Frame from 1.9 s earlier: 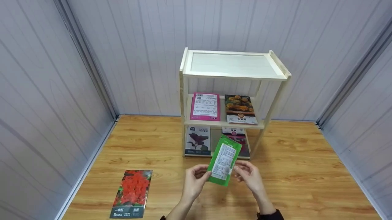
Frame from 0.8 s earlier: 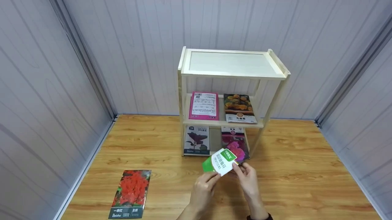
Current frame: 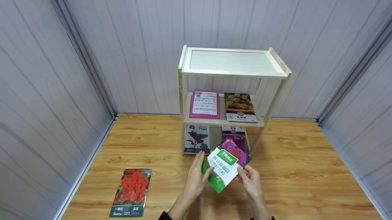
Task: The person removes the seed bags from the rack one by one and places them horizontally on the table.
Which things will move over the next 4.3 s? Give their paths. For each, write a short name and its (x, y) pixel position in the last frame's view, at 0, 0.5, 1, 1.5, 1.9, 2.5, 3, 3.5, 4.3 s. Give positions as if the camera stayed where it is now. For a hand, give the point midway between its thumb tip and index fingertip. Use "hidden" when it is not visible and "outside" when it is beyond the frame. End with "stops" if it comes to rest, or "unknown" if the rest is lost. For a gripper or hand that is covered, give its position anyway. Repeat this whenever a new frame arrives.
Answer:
green and white impatiens seed bag: (225, 164) (220, 169) (207, 174) (180, 180) (169, 186) (165, 189) (173, 194) stops
left hand: (207, 159) (202, 169) (192, 179) (167, 188) (156, 195) (151, 200) (152, 199) (172, 167) (218, 124)
right hand: (234, 164) (231, 166) (220, 169) (212, 172) (221, 167) (239, 144) (246, 125) (247, 112) (248, 105)

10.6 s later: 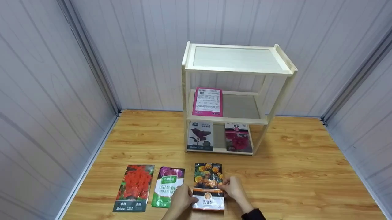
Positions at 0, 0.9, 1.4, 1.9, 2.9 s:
left hand: (193, 199) (191, 204) (192, 197) (200, 164) unknown
right hand: (218, 186) (216, 192) (218, 188) (225, 166) unknown

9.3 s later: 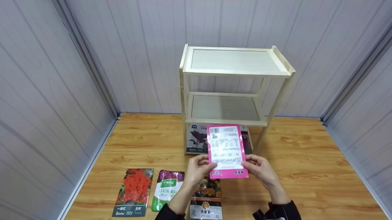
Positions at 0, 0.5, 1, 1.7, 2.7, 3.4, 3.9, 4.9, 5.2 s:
pink aster seed bag: (227, 151) (228, 160) (226, 162) (232, 161) (234, 163) (234, 167) (235, 168) (234, 172) (232, 178)
left hand: (212, 160) (213, 167) (213, 169) (219, 171) (230, 180) (221, 166) (213, 169) (210, 172) (209, 172)
right hand: (240, 161) (240, 172) (238, 173) (237, 163) (236, 167) (241, 167) (243, 168) (249, 165) (251, 166)

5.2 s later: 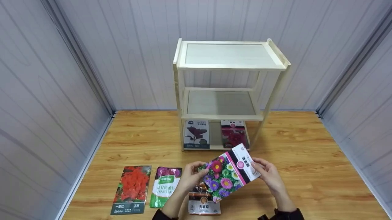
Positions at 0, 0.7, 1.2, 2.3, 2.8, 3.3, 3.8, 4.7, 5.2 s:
pink aster seed bag: (229, 172) (228, 176) (230, 169) (224, 155) (222, 156) (228, 165) (231, 170) (239, 182) (240, 186)
left hand: (206, 168) (206, 168) (202, 159) (216, 166) (211, 164) (213, 167) (216, 170) (222, 177) (211, 178)
right hand: (248, 160) (245, 169) (247, 168) (241, 165) (238, 166) (241, 160) (238, 161) (246, 177) (247, 181)

